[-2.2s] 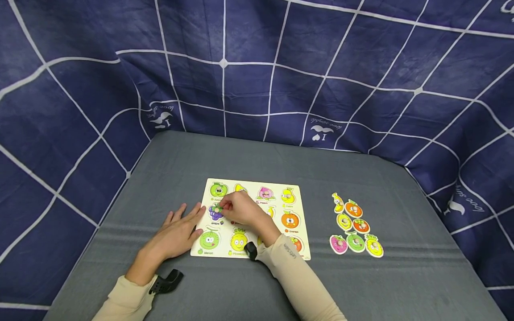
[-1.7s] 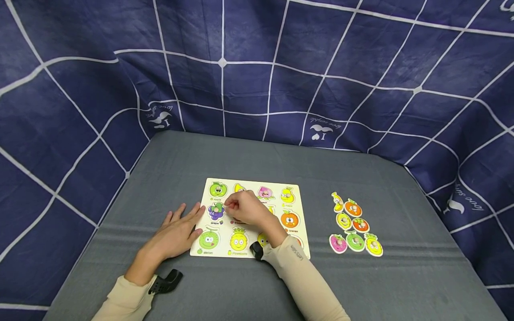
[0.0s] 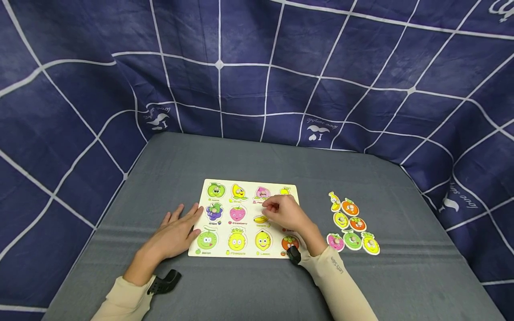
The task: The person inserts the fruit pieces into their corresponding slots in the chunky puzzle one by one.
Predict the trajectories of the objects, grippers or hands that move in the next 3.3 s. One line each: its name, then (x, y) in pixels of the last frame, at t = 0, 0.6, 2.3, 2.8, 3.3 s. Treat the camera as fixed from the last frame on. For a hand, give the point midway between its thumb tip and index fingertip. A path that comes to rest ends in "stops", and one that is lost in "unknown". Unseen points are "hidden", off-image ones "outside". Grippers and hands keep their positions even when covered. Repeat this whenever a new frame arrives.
right hand: (260, 212) (273, 216) (316, 228) (325, 234) (333, 240)

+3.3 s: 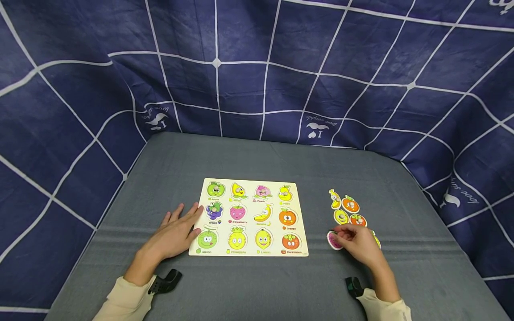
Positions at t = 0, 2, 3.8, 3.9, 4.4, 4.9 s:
pink strawberry puzzle piece: (335, 240) (327, 230) (294, 222) (292, 222) (285, 220) (279, 218)
right hand: (334, 238) (328, 234) (294, 225) (293, 225) (285, 224) (278, 222)

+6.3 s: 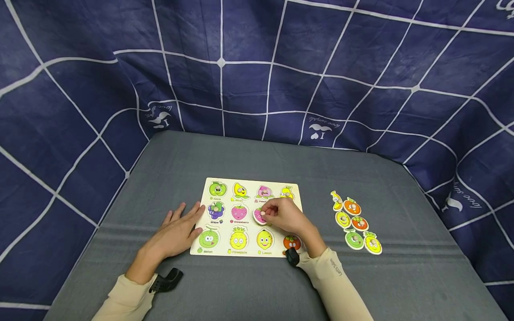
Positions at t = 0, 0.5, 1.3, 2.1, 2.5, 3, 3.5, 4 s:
pink strawberry puzzle piece: (261, 216) (255, 215) (246, 214) (239, 213) stops
right hand: (259, 219) (253, 218) (244, 216) (238, 216) stops

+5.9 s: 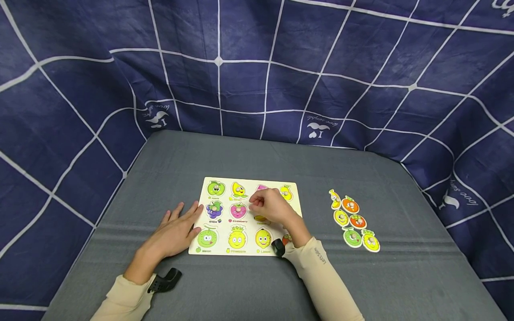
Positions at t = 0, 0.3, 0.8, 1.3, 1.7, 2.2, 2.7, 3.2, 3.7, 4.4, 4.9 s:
right hand: (247, 208) (253, 207) (265, 205) (278, 202) (288, 200) (300, 197) (311, 196) (322, 196) (334, 197) (339, 200) (338, 203)

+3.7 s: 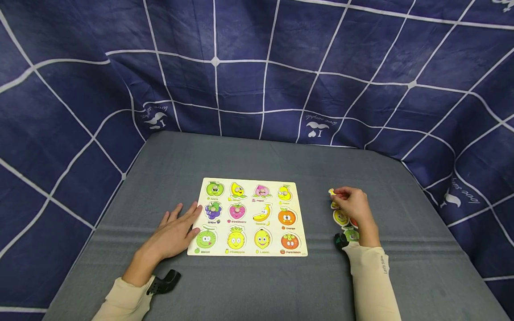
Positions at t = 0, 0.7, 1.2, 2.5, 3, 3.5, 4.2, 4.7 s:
yellow banana puzzle piece: (334, 199) (335, 199) (335, 198) (333, 197) (329, 198) (326, 199) (316, 198) (310, 199)
right hand: (333, 197) (339, 199) (338, 202) (336, 201) (333, 201) (329, 201) (319, 201) (312, 201)

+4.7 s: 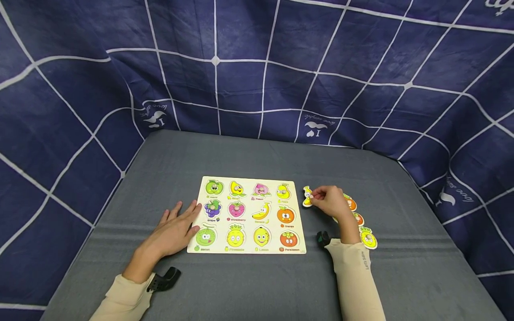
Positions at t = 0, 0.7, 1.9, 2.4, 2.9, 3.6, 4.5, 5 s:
yellow banana puzzle piece: (308, 197) (300, 198) (283, 206) (277, 209) (270, 210) (265, 211) stops
right hand: (311, 199) (302, 202) (285, 210) (279, 212) (273, 214) (267, 215) stops

